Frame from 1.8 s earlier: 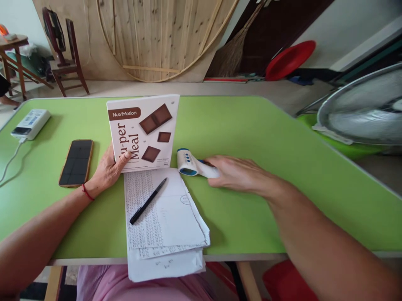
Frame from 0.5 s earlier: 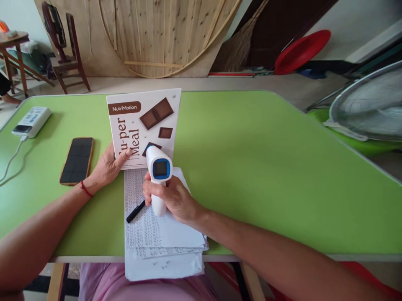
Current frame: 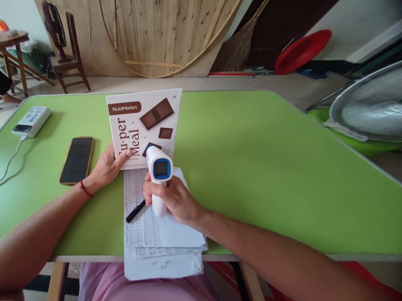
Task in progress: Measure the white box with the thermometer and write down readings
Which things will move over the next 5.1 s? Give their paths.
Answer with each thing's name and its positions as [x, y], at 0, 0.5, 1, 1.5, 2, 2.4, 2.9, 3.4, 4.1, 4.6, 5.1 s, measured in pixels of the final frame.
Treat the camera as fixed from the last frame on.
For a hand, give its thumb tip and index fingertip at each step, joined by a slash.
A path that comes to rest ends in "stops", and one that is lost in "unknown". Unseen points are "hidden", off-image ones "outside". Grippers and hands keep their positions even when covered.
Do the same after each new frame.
white and blue infrared thermometer: [160, 180] [161, 182] [207, 159] [196, 163] [195, 160] stops
black pen: [142, 205] [142, 205] [142, 205] [142, 205] [142, 205] [144, 195] [207, 185] [191, 180] stops
left hand: [131, 150]/[132, 146] [133, 152]/[133, 146] [135, 157]/[133, 148] [135, 160]/[131, 151] [131, 154]/[124, 140] [123, 154]/[109, 145] [155, 207]/[150, 185] [153, 205]/[149, 184] stops
right hand: [144, 185]/[147, 188] [148, 189]/[154, 190] [202, 168]/[191, 153] [190, 171]/[182, 156] [181, 176]/[173, 172] [168, 183]/[165, 188] [173, 177]/[166, 176] [169, 176]/[170, 177] [167, 174]/[172, 180] stops

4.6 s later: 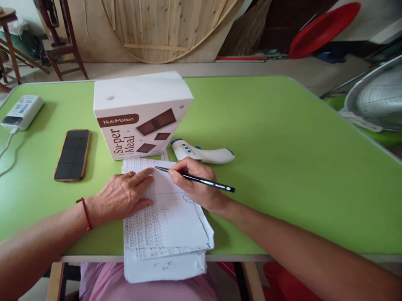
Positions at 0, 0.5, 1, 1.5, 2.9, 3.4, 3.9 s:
black pen: [195, 179] [196, 178] [197, 179] [199, 179] [200, 177] [205, 179] [199, 193]
left hand: [152, 200]/[150, 181] [152, 200]/[150, 181] [152, 201]/[150, 181] [152, 200]/[150, 181] [152, 200]/[150, 181] [152, 201]/[150, 181] [128, 154]/[112, 124]
right hand: [167, 170]/[174, 176] [168, 170]/[175, 176] [169, 170]/[177, 176] [170, 169]/[178, 176] [172, 168]/[179, 175] [175, 168]/[179, 174] [174, 179]/[170, 182]

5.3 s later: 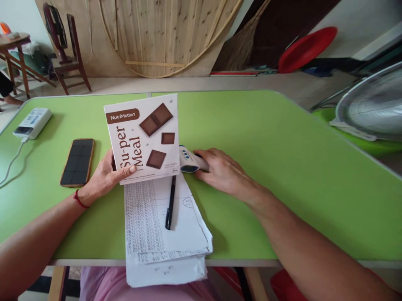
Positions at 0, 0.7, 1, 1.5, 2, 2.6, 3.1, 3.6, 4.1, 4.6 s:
white and blue infrared thermometer: [200, 161] [169, 193] [164, 195] [166, 196] [166, 196] [207, 184] [200, 169] stops
black pen: [171, 201] [171, 201] [171, 201] [171, 201] [171, 201] [171, 201] [171, 201] [171, 201] [181, 204] [197, 184]
left hand: [138, 167]/[135, 152] [138, 169]/[135, 154] [139, 170]/[136, 154] [138, 170]/[135, 158] [139, 170]/[136, 159] [139, 170]/[129, 152] [133, 163]/[122, 140] [123, 157]/[101, 134] [148, 221]/[144, 189] [151, 221]/[147, 188]
right hand: [196, 168]/[191, 155] [155, 199]/[157, 196] [153, 205]/[156, 198] [157, 205]/[156, 199] [158, 206]/[156, 201] [199, 205]/[186, 188] [199, 178]/[187, 164] [187, 178]/[175, 174] [176, 185]/[169, 187] [168, 180]/[172, 182]

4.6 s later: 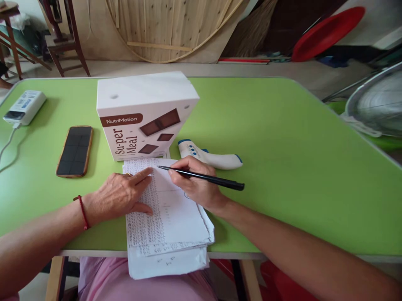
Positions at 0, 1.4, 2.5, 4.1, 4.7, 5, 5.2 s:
black pen: [201, 176] [198, 176] [198, 177] [199, 176] [203, 188] [181, 186] [181, 187]
left hand: [150, 212]/[146, 179] [150, 212]/[147, 181] [150, 210]/[148, 180] [150, 211]/[147, 180] [148, 182]/[137, 173] [129, 150]/[109, 124] [130, 150]/[118, 130]
right hand: [170, 171]/[174, 174] [168, 170]/[171, 174] [169, 170]/[173, 174] [170, 169]/[173, 173] [177, 169]/[172, 167] [188, 170]/[169, 165] [190, 172]/[171, 166]

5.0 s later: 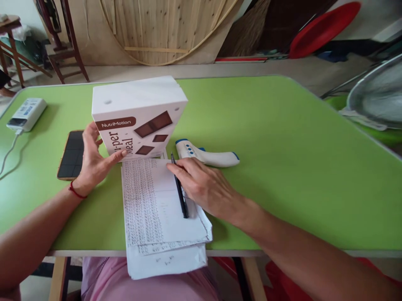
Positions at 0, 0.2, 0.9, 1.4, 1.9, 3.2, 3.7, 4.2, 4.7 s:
white and blue infrared thermometer: [203, 156] [203, 156] [203, 156] [206, 145] [165, 197] [163, 198] [165, 196] [165, 197] [210, 147]
left hand: [126, 153]/[107, 128] [128, 152]/[115, 133] [130, 156]/[127, 140] [133, 163]/[131, 144] [134, 166]/[129, 146] [136, 166]/[133, 149] stops
right hand: [185, 170]/[167, 166] [187, 172]/[168, 167] [200, 165]/[184, 162] [200, 159]/[202, 147] [160, 209]/[152, 201] [157, 205]/[157, 203] [158, 208]/[157, 201] [157, 211]/[157, 201] [200, 163]/[198, 149]

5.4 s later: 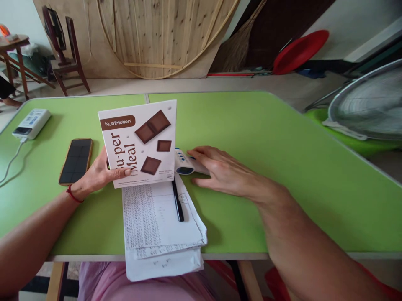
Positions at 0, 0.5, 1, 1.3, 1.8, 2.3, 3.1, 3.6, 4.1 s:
white NutriMotion Super Meal box: [139, 144] [131, 134] [136, 142] stops
black pen: [177, 195] [175, 193] [194, 198] [206, 191] [193, 182] stops
left hand: [134, 171]/[131, 155] [124, 161]/[112, 136] [116, 159]/[96, 137] [148, 198]/[147, 186] [147, 203]/[146, 187] stops
right hand: [192, 173]/[183, 158] [182, 175]/[170, 180] [178, 177]/[173, 181] [172, 183]/[169, 181] [164, 178]/[167, 181] stops

